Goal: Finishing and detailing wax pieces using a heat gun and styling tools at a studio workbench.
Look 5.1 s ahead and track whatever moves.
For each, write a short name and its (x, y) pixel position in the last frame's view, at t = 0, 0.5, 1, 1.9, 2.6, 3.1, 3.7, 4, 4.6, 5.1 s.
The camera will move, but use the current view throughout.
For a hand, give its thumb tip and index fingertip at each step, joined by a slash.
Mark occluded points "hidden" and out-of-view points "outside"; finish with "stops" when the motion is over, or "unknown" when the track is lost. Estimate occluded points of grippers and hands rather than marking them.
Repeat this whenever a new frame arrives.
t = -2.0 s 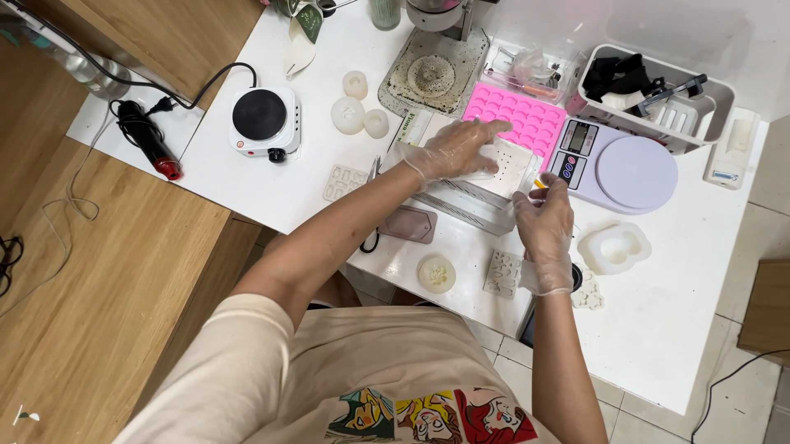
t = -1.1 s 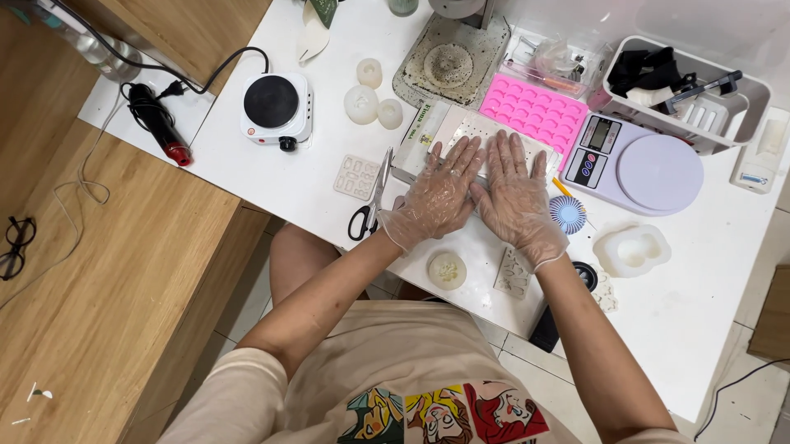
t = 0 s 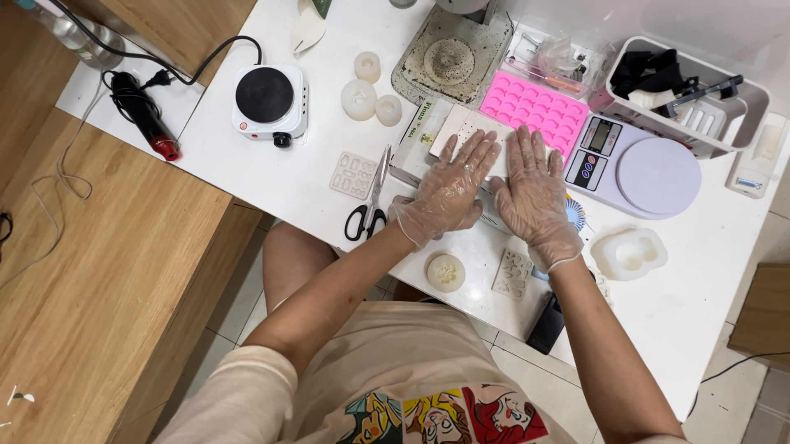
thin white wax sheet: (500, 152) (509, 155) (492, 153) (493, 153) (493, 149) (494, 164) (484, 201) (469, 228) (330, 246) (318, 256)
blue and orange handheld fan: (571, 220) (571, 220) (571, 220) (571, 220) (571, 220) (571, 220) (571, 220) (571, 220) (571, 220) (554, 288)
left hand: (476, 205)/(495, 142) (507, 180)/(505, 122) (475, 179)/(475, 127) (478, 178)/(480, 129) (494, 147)/(483, 137) (503, 144)/(499, 138) (487, 192)/(490, 184) (469, 232)/(482, 210) (317, 231)/(333, 231) (311, 240)/(324, 234)
right hand: (493, 181)/(516, 134) (506, 183)/(543, 125) (508, 183)/(516, 128) (506, 173)/(508, 136) (519, 149)/(512, 130) (517, 143)/(524, 126) (509, 203)/(515, 180) (492, 231)/(505, 191) (653, 302)/(653, 291) (563, 251)/(559, 242)

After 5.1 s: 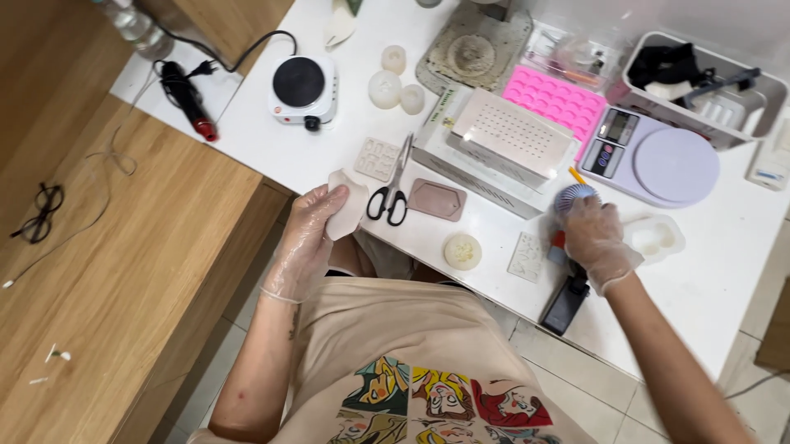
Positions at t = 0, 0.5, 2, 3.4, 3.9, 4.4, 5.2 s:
thin white wax sheet: (347, 203) (371, 196) (428, 162) (415, 145) (385, 165) (382, 162) (450, 188)
blue and orange handheld fan: (569, 212) (571, 203) (474, 230) (444, 240) (415, 258) (404, 253) hidden
left hand: (342, 187)/(353, 186) (376, 195)/(380, 180) (420, 186)/(435, 170) (420, 195)/(428, 145) (418, 202)/(423, 136) (419, 177)/(427, 157) (458, 212)/(431, 164)
right hand: (576, 226)/(572, 220) (572, 230)/(545, 220) (455, 212)/(467, 148) (431, 222)/(451, 146) (400, 239)/(412, 159) (408, 239)/(440, 166) (480, 189)/(487, 187)

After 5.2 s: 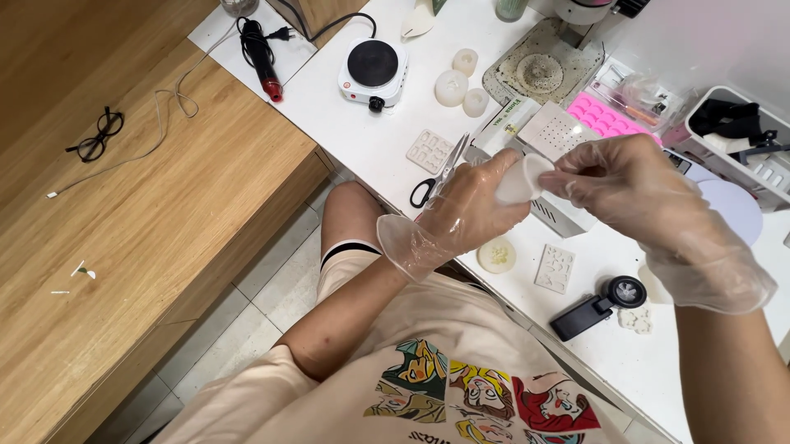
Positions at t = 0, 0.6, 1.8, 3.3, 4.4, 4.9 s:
thin white wax sheet: (523, 179) (523, 179) (526, 185) (537, 191) (551, 145) (592, 121)
blue and orange handheld fan: hidden hidden (434, 268) (468, 263) (636, 225) (640, 204)
left hand: (528, 203)/(513, 151) (526, 208)/(515, 154) (530, 211)/(531, 174) (550, 234)/(546, 223) (561, 156)/(557, 159) (608, 124)/(602, 123)
right hand: (554, 185)/(559, 185) (542, 185)/(551, 186) (547, 172)/(551, 168) (551, 179)/(540, 161) (634, 204)/(647, 218) (683, 155)/(667, 163)

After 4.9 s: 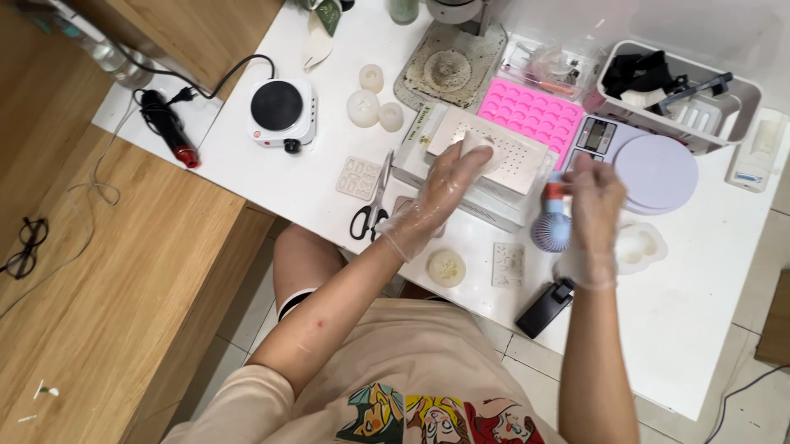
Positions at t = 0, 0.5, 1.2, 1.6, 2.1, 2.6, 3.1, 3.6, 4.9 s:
thin white wax sheet: (476, 146) (507, 151) (498, 148) (497, 154) stops
yellow craft knife: (576, 195) (576, 195) (576, 195) (576, 195) (576, 195) (579, 200) (598, 110) (535, 119) (534, 149)
left hand: (486, 152)/(491, 142) (490, 142)/(489, 126) (484, 147)/(484, 103) (487, 194)/(494, 147) (513, 203)/(515, 145) (505, 208)/(507, 150) (482, 200)/(499, 160) (478, 208)/(501, 166) (483, 218)/(487, 168)
right hand: (582, 154)/(576, 159) (532, 154)/(541, 133) (516, 169)/(526, 145) (490, 182)/(511, 143) (598, 176)/(598, 180) (592, 211)/(599, 213) (547, 126)/(554, 127) (492, 124)/(496, 129) (497, 145)/(505, 148)

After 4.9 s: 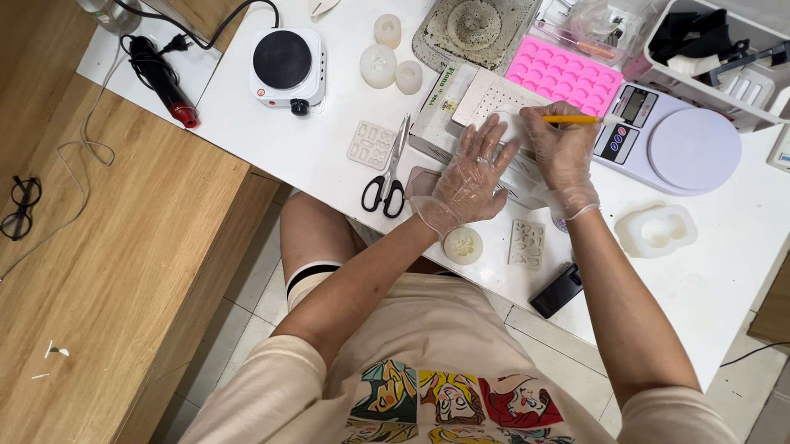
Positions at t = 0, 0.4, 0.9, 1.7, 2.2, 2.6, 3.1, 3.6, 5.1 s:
thin white wax sheet: (510, 125) (510, 125) (510, 125) (510, 125) (510, 125) (510, 125) (547, 118) (446, 71) (366, 145)
yellow craft knife: (569, 120) (574, 130) (604, 113) (625, 138) (642, 136) (640, 131) (634, 111) (676, 136) hidden
left hand: (505, 195)/(513, 140) (504, 194)/(513, 138) (503, 194)/(515, 137) (497, 195)/(512, 136) (499, 195)/(509, 138) (516, 175)/(513, 124) (547, 134)/(547, 90) (477, 42)/(480, 62) (449, 132)/(445, 97)
right hand: (526, 114)/(535, 117) (532, 121)/(542, 125) (549, 119)/(556, 116) (574, 132)/(580, 133) (591, 135)/(588, 131) (588, 129)/(587, 122) (579, 107)/(577, 102) (629, 108)/(619, 115) (514, 153)/(533, 132)

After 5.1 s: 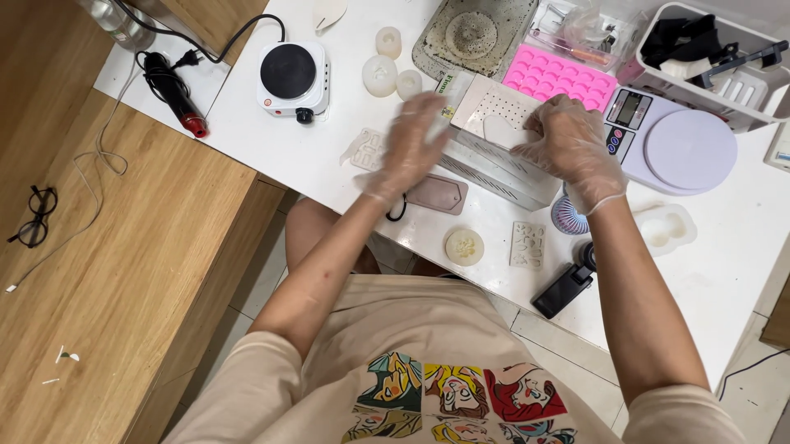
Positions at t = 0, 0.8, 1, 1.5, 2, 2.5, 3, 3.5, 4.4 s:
petal-shaped white wax piece: (504, 131) (522, 125) (527, 127) (525, 121) (555, 113) (517, 225) (507, 221) (481, 206) (473, 238)
blue and orange handheld fan: (568, 215) (568, 215) (568, 215) (568, 215) (568, 215) (568, 215) (585, 192) (588, 200) (502, 245)
left hand: (450, 133)/(446, 99) (499, 135)/(516, 98) (503, 129)/(527, 101) (492, 121)/(507, 107) (558, 98)/(533, 91) (506, 216)/(508, 216) (485, 217)/(496, 216) (458, 204)/(482, 200) (457, 249)/(496, 189)
right hand: (513, 154)/(531, 133) (530, 152)/(532, 101) (527, 152)/(534, 103) (518, 145)/(529, 105) (558, 127)/(560, 91) (522, 227)/(522, 213) (574, 202)/(603, 180) (581, 187)/(598, 196) (496, 255)/(507, 213)

